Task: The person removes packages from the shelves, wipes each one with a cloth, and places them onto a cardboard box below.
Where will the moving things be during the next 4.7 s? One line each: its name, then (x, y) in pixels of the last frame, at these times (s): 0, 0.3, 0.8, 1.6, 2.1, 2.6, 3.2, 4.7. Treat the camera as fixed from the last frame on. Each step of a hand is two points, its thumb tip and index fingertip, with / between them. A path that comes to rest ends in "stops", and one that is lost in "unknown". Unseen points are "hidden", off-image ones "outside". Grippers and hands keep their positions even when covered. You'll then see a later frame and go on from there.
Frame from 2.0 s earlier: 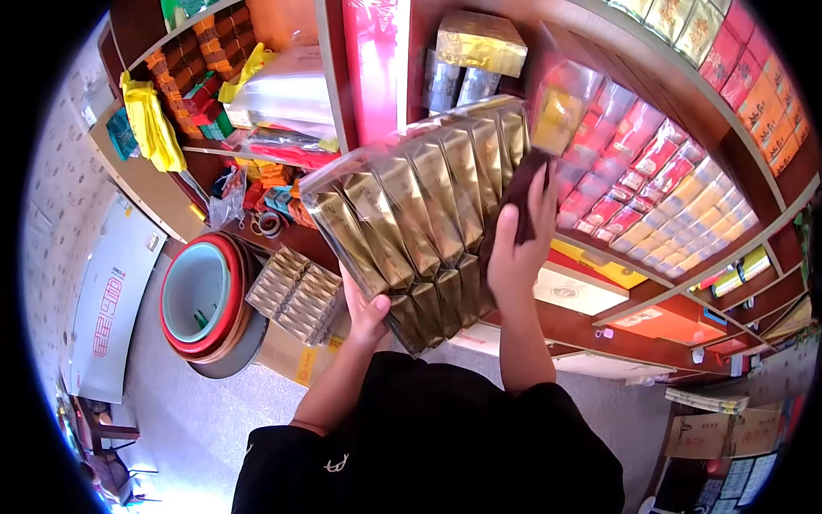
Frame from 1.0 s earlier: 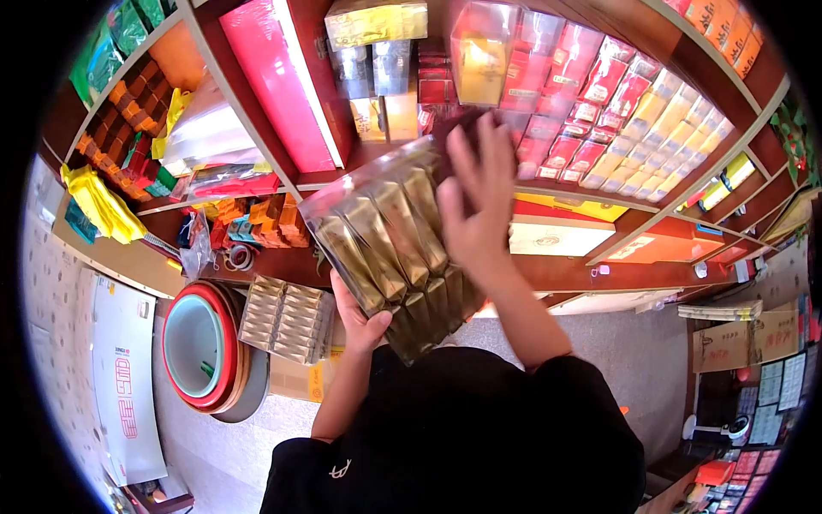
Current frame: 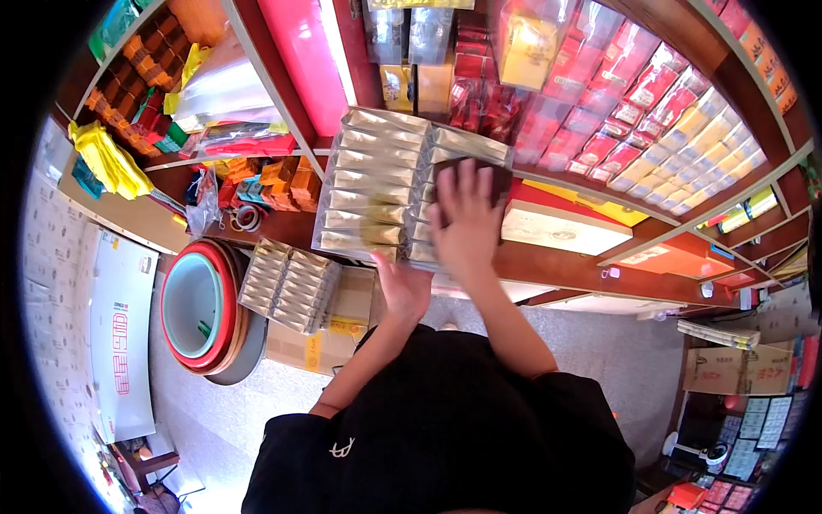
clear pack of gold tea packets: (411, 193) (411, 195) (445, 206) (434, 200) (438, 206) (440, 212) (424, 231) (413, 209)
dark brown cloth: (470, 193) (432, 198) (419, 202) (487, 231) (508, 250) (528, 190) (495, 182) (529, 242)
left hand: (373, 251)/(407, 223) (362, 256)/(398, 226) (405, 252)/(420, 238) (385, 243)/(408, 229) (393, 242)/(410, 228) (431, 266)/(414, 244) (422, 272)/(392, 242) (377, 261)/(362, 226)
right hand: (428, 216)/(434, 179) (404, 220)/(390, 189) (386, 235)/(369, 206) (451, 248)/(453, 213) (501, 238)/(516, 219) (531, 186)/(540, 180) (464, 202)/(469, 189) (490, 260)/(509, 198)

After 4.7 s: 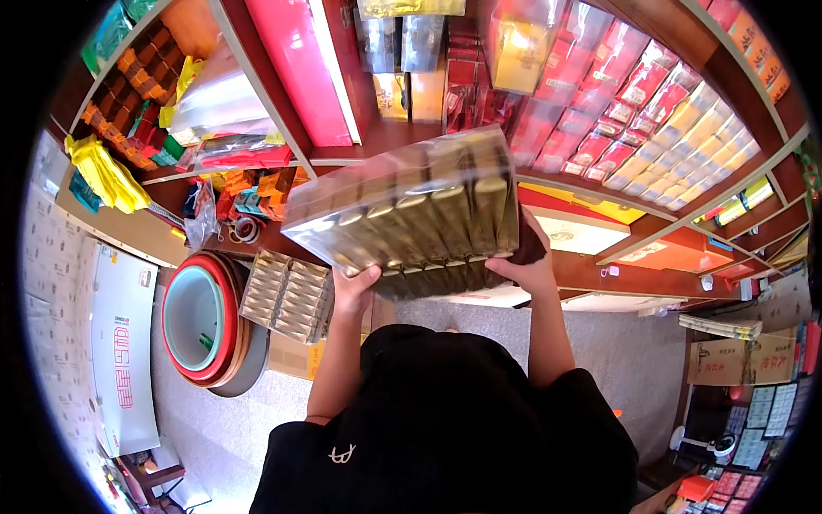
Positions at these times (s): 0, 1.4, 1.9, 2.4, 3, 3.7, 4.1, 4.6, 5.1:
clear pack of gold tea packets: (411, 216) (423, 244) (456, 228) (462, 227) (462, 227) (438, 270) (408, 268) (395, 253) (267, 287)
dark brown cloth: (527, 244) (490, 237) (445, 224) (445, 233) (520, 242) (431, 216) (480, 202) (503, 170) (424, 271)
left hand: (377, 269)/(361, 235) (376, 294)/(396, 249) (387, 269)/(405, 246) (386, 264)/(396, 240) (398, 275)/(406, 245) (391, 317)/(379, 266) (394, 324)/(382, 266) (355, 317)/(362, 271) (223, 331)/(251, 287)
right hand: (489, 264)/(506, 201) (462, 242)/(468, 202) (416, 256)/(400, 216) (416, 268)/(405, 225) (489, 259)/(505, 226) (382, 254)/(385, 222) (439, 232)/(443, 199) (463, 188)/(484, 150) (403, 238)/(395, 224)

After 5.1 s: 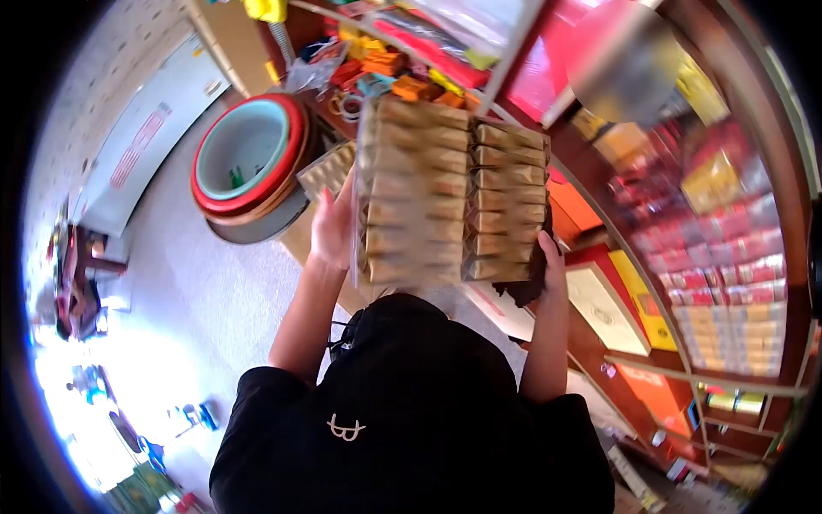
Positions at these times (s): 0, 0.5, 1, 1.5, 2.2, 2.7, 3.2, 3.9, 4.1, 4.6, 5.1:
clear pack of gold tea packets: (450, 193) (320, 169) (348, 177) (381, 192) stops
clear pack of gold tea packets: hidden hidden hidden hidden hidden hidden hidden (553, 64) (534, 166) (559, 212) (541, 222)
dark brown cloth: (529, 272) (389, 239) (425, 236) (494, 240) (635, 294) (639, 322) (629, 318) (613, 321) (545, 266) (555, 246) (557, 214)
left hand: (323, 189)/(375, 167) (308, 198)/(288, 192) (321, 186)/(316, 178) (352, 156)/(326, 140) unknown
right hand: (538, 234)/(531, 216) (385, 218)/(402, 206) (435, 226)/(441, 215) (483, 244)/(494, 238) (660, 302)/(654, 281) (666, 328)/(659, 309) (657, 320)/(649, 302) (594, 294)/(653, 271) (503, 295)/(524, 260) (515, 268)/(533, 230) (519, 238)/(546, 196)

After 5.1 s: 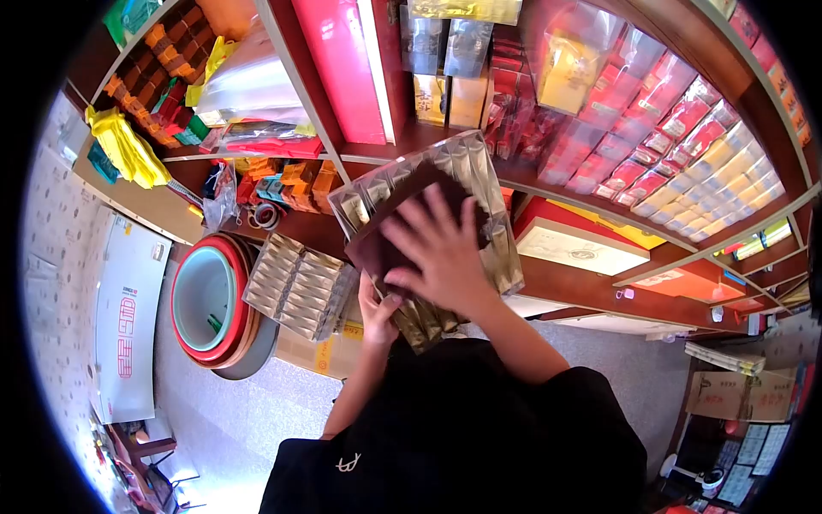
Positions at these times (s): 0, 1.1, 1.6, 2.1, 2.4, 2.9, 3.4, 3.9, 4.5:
clear pack of gold tea packets: (426, 234) (408, 213) (392, 217) (386, 210) (386, 225) (414, 254) (456, 287) (427, 255) (447, 272)
dark brown cloth: (414, 229) (412, 266) (460, 264) (460, 281) (507, 230) (504, 229) (446, 237) (501, 227) (545, 239)
left hand: (396, 299)/(380, 260) (347, 293)/(367, 255) (340, 277)/(365, 246) (342, 285)/(366, 248) (344, 301)/(371, 260) (373, 315)/(362, 264) (424, 321)/(410, 272) (395, 313)/(383, 271) (400, 321)/(398, 278)
right hand: (394, 272)/(392, 222) (381, 315)/(367, 280) (457, 291)/(454, 258) (456, 287)/(481, 253) (503, 233)/(522, 208) (501, 224)/(502, 194) (419, 265)/(415, 238) (507, 217)/(512, 197) (550, 217)/(512, 202)

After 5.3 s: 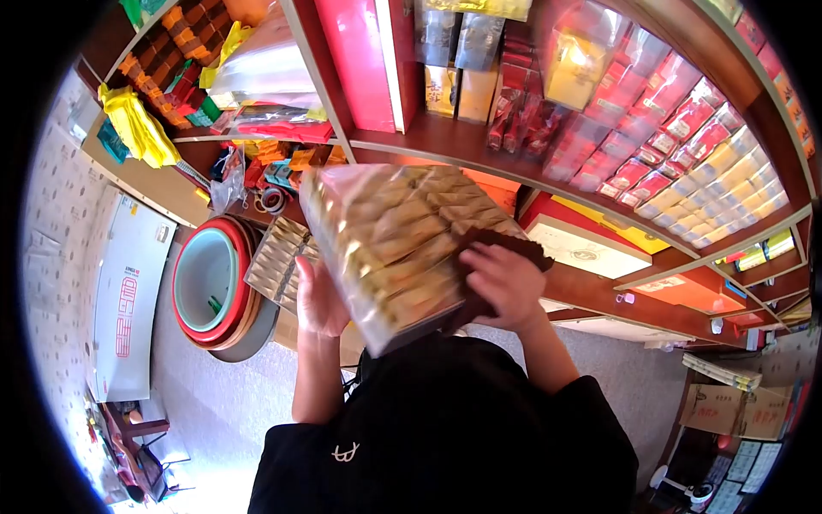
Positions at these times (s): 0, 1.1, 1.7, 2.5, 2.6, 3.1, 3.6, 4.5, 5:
clear pack of gold tea packets: (405, 247) (422, 222) (434, 230) (364, 228) (371, 219) (369, 214) (415, 220) (419, 191) (410, 199)
dark brown cloth: (495, 270) (386, 228) (356, 223) (454, 188) (442, 194) (441, 190) (400, 245) (412, 240) (458, 230)
left hand: (296, 255)/(347, 225) (338, 275)/(362, 224) (365, 290)/(360, 235) (322, 295)/(336, 243) (325, 285)/(341, 237) (320, 276)/(340, 229) (336, 279)/(354, 231) (339, 233)/(362, 212) (338, 224)/(369, 210)
right hand: (461, 311)/(469, 274) (362, 263)/(338, 215) (333, 251)/(310, 209) (439, 175)/(465, 158) (409, 192)/(438, 153) (408, 206)/(417, 161) (367, 285)/(352, 234) (380, 281)/(366, 241) (429, 260)/(432, 229)

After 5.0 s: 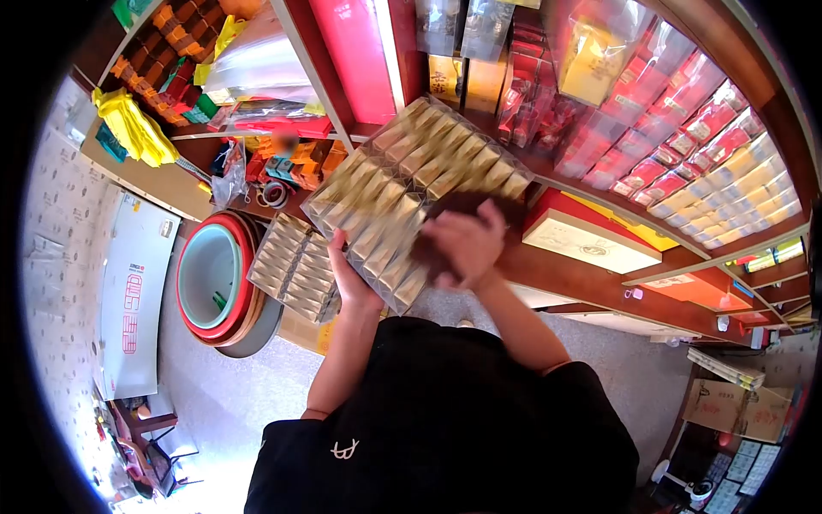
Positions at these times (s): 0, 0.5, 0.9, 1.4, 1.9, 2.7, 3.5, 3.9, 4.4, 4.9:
clear pack of gold tea packets: (414, 199) (414, 208) (404, 217) (397, 275) (363, 262) (225, 308) (264, 271) (262, 268) (226, 253) hidden
dark brown cloth: (465, 234) (469, 234) (518, 191) (501, 197) (369, 296) (367, 242) (302, 219) (311, 230) (409, 172) (636, 222)
left hand: (338, 228)/(370, 211) (336, 235)/(368, 217) (334, 248)/(360, 226) (313, 293)/(342, 263) (310, 302)/(322, 271) (218, 345)/(229, 316) (264, 298)/(271, 288) (271, 297)/(271, 294) (308, 214)/(319, 195) unknown
right hand: (434, 266)/(438, 232) (446, 272)/(444, 235) (524, 177)/(518, 175) (492, 187)/(489, 169) (367, 348)/(335, 312) (356, 258)/(350, 229) (297, 227)/(310, 220) (308, 220)/(309, 217) (505, 147)/(422, 123) (698, 250)/(671, 187)

